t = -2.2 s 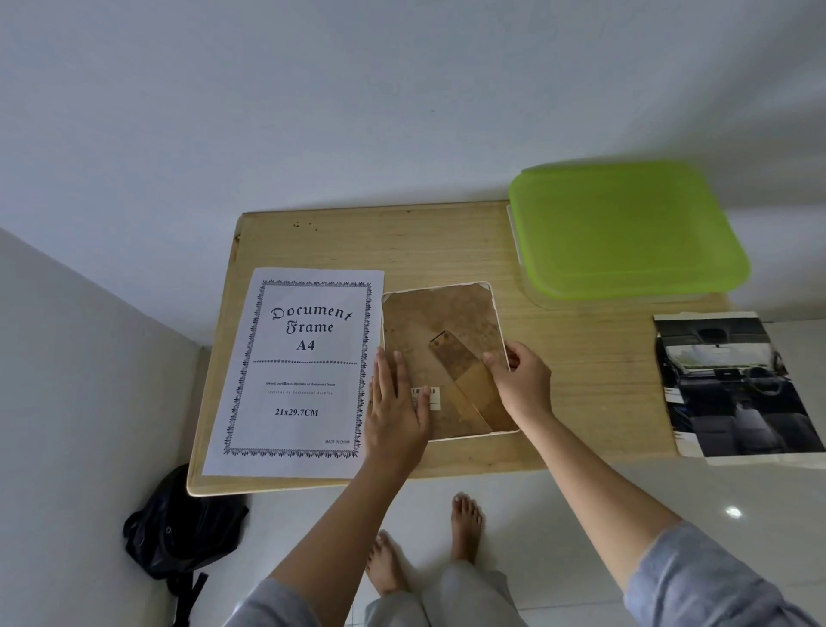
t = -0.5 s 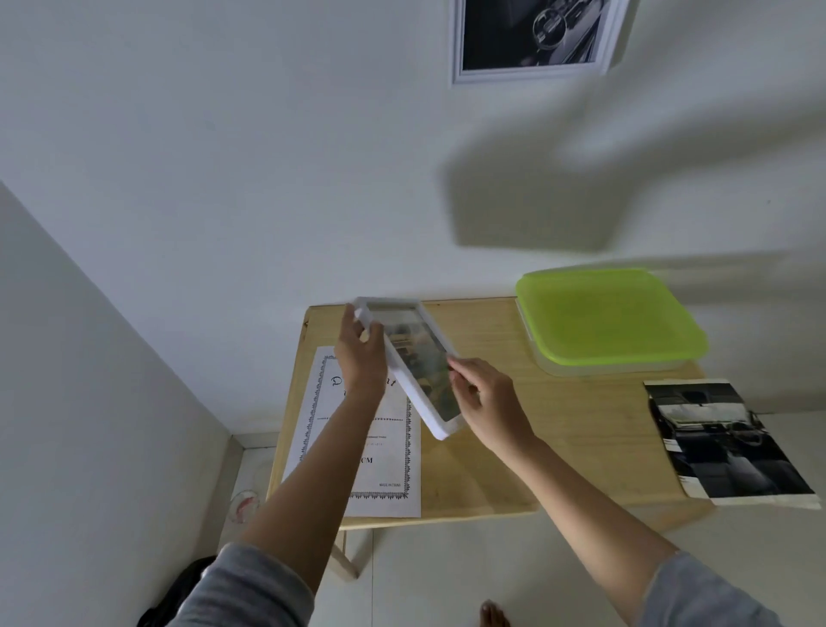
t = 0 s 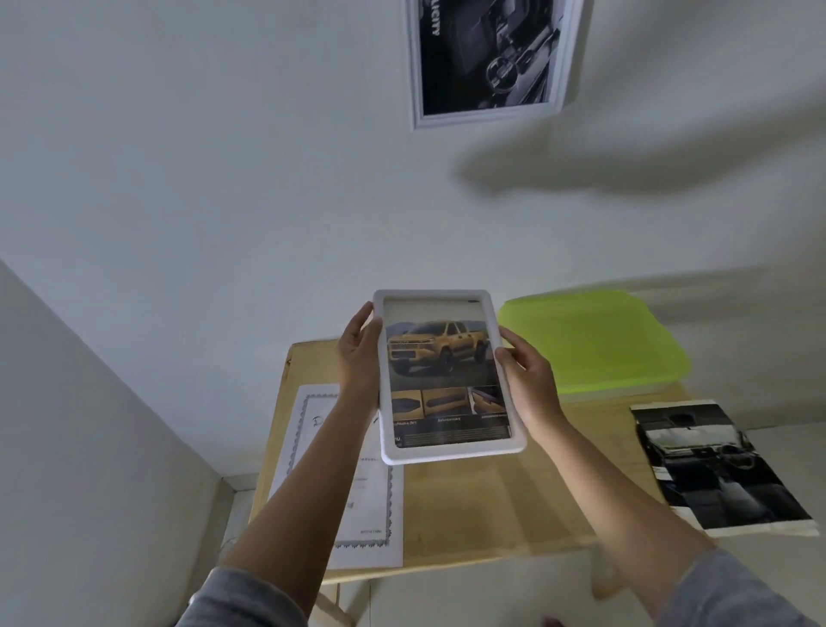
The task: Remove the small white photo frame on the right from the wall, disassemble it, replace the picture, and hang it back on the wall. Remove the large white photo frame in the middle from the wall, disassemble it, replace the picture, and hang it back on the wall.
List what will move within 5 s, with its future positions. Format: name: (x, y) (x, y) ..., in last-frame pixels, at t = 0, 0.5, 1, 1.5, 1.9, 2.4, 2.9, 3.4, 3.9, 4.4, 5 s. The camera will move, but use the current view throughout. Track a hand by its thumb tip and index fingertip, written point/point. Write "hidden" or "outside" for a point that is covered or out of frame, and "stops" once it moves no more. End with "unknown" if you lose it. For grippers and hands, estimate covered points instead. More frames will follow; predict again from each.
small white photo frame with yellow truck picture: (444, 374) (660, 130) outside outside outside outside outside outside outside stops
large white photo frame: (490, 39) (490, 39) (490, 39) (490, 39) (490, 39) (490, 39) (490, 39) (490, 39) (490, 39) outside outside
double-sided car brochure page: (490, 39) (490, 39) (490, 39) (490, 39) (490, 39) (490, 39) (490, 39) (490, 39) (490, 39) outside outside
left hand: (381, 321)/(375, 304) (605, 98)/(598, 66) outside outside outside outside outside outside outside (418, 14)/outside (410, 29)/outside
right hand: (499, 348)/(496, 327) (753, 100)/(759, 72) outside outside outside outside outside outside outside (570, 39)/(578, 1) (610, 15)/outside

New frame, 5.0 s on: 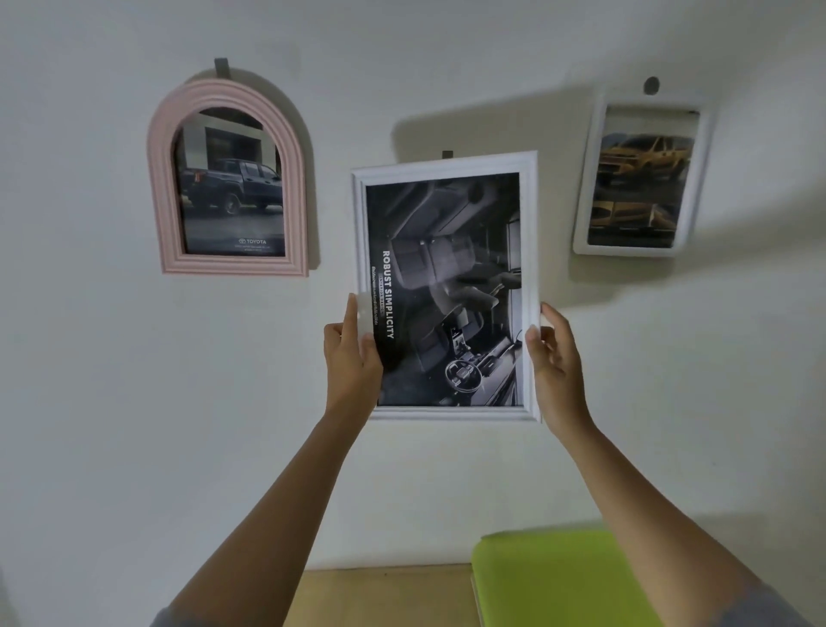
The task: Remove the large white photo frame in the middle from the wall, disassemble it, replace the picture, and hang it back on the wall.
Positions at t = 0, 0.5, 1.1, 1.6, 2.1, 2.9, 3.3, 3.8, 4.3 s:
large white photo frame: (448, 291) (517, 501) (400, 585) outside outside outside outside outside outside
double-sided car brochure page: (448, 291) (523, 497) hidden hidden hidden hidden hidden hidden hidden
left hand: (368, 328)/(348, 293) (536, 432)/(493, 372) (405, 524)/(344, 472) outside/(195, 578) outside outside outside outside outside
right hand: (527, 330)/(531, 306) (602, 535)/(604, 485) outside/(456, 604) outside outside outside outside outside outside

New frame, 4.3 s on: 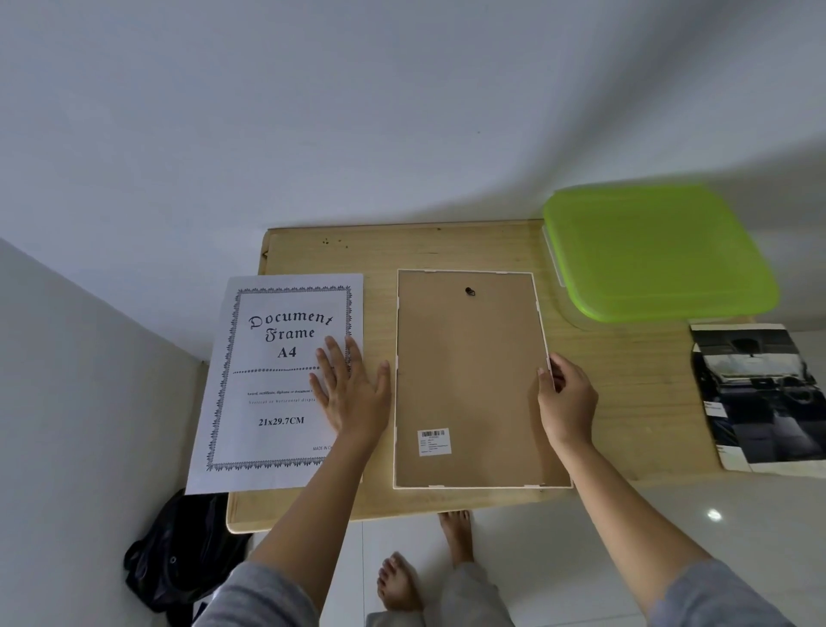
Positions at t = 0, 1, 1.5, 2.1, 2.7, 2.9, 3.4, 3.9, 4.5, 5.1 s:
left hand: (382, 360)/(342, 335) (382, 362)/(352, 335) (378, 360)/(353, 336) (412, 270)/(407, 256) (406, 271)/(404, 276) (407, 271)/(405, 277) (399, 272)/(397, 277) (380, 275)/(380, 278) stops
right hand: (546, 372)/(548, 356) (551, 368)/(545, 348) (550, 361)/(546, 341) (474, 296)/(468, 280) (441, 300)/(446, 291) (443, 293)/(446, 292) (454, 291)/(451, 295) (456, 290)/(451, 294) (461, 285)/(454, 287) (461, 275)/(458, 278)

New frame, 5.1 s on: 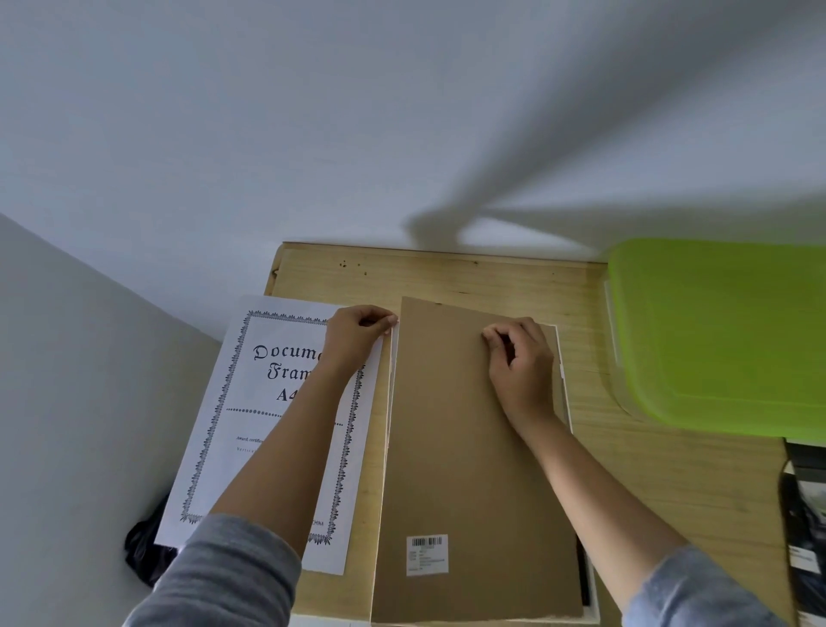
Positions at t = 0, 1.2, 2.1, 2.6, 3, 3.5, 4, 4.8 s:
large white photo frame: (480, 465) hidden (488, 496) (488, 496) (448, 498) (445, 490) (439, 487) (439, 487)
large brown backing board: (475, 455) (458, 518) outside outside outside (662, 622) outside (657, 626)
double-sided car brochure page: hidden hidden (488, 496) (486, 493) (445, 493) (441, 482) (437, 475) (437, 475)
left hand: (393, 318)/(396, 318) (368, 397)/(337, 337) (656, 556)/(625, 497) (629, 599)/(579, 511) (583, 613)/(549, 530) (574, 608)/(551, 533) (576, 607)/(550, 530) (396, 596)/(367, 511)
right hand: (492, 333)/(487, 336) (519, 396)/(541, 361) outside outside (779, 590)/(795, 548) (732, 599)/(756, 556) (651, 605)/(663, 542) (493, 589)/(520, 526)

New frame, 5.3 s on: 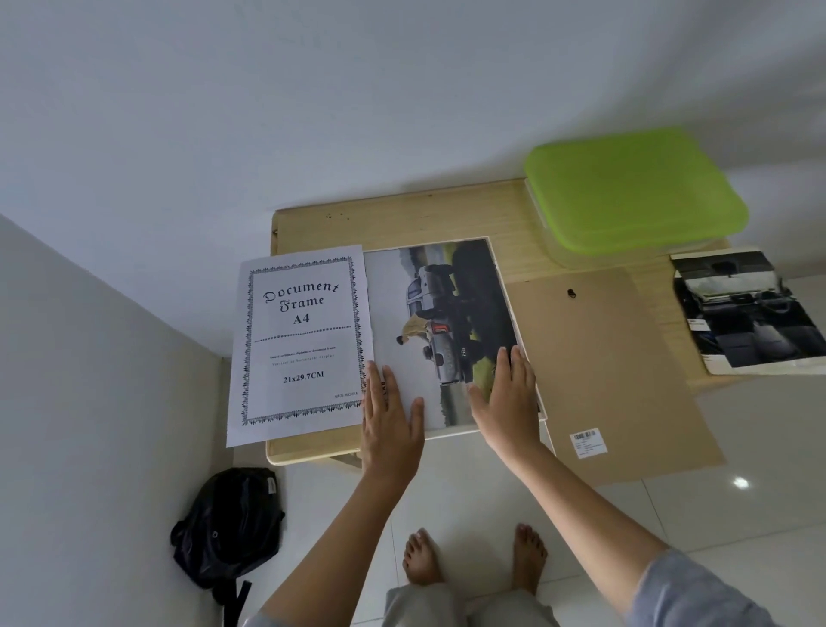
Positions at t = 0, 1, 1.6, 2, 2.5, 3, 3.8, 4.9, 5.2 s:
double-sided car brochure page: (439, 336) (437, 335) (439, 332) (443, 327) (468, 297) (719, 294) (802, 339) (754, 329) (754, 329)
left hand: (421, 396)/(383, 364) (415, 400)/(380, 364) (417, 400)/(382, 366) (419, 395)/(382, 364) (429, 346)/(392, 320) (645, 326)/(608, 283) (737, 370)/(701, 336) (390, 288)/(367, 258) (254, 349)/(224, 333)
right hand: (471, 377)/(505, 342) (483, 360)/(510, 339) (508, 339)/(509, 341) (511, 338)/(514, 304) (546, 310)/(548, 273) (787, 319)/(797, 286) outside (502, 270)/(506, 245) (350, 307)/(357, 279)

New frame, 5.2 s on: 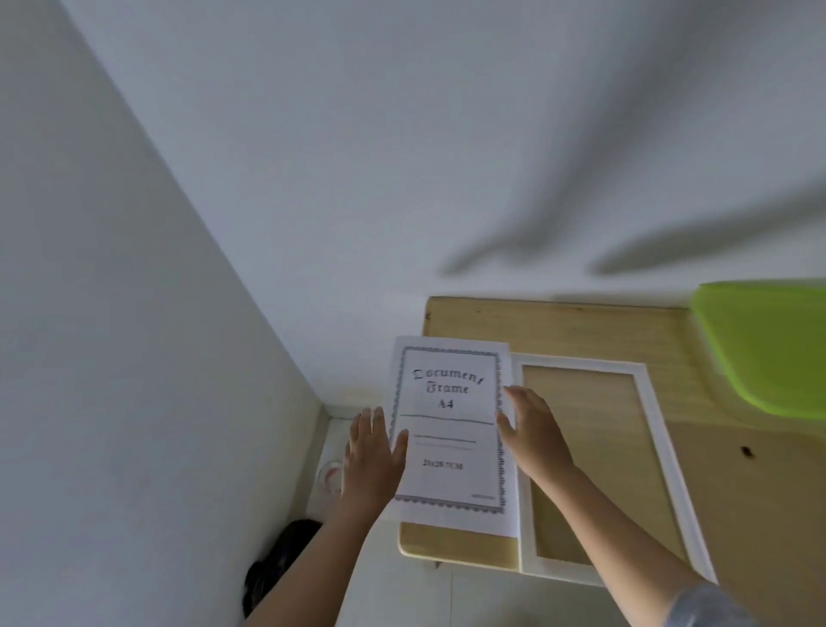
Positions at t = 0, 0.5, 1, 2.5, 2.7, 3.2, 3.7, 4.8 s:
large white photo frame: (598, 463) (598, 463) (598, 463) (598, 463) (598, 463) (598, 463) (589, 463) (555, 444)
white Document Frame A4 sheet: (448, 429) (441, 429) (428, 419) (585, 439) (588, 454) (582, 460) (581, 459) (549, 444)
left hand: (404, 428)/(377, 404) (387, 449)/(371, 428) (374, 430)/(377, 407) (614, 481)/(593, 439) (625, 501)/(590, 451) (589, 504)/(556, 475) (581, 511)/(542, 489) (516, 469)/(473, 427)
right hand: (499, 409)/(506, 381) (452, 444)/(469, 408) (430, 429)/(440, 399) (688, 423)/(690, 414) (699, 454)/(693, 456) (642, 464)/(636, 431) (615, 476)/(608, 437) (600, 456)/(612, 421)

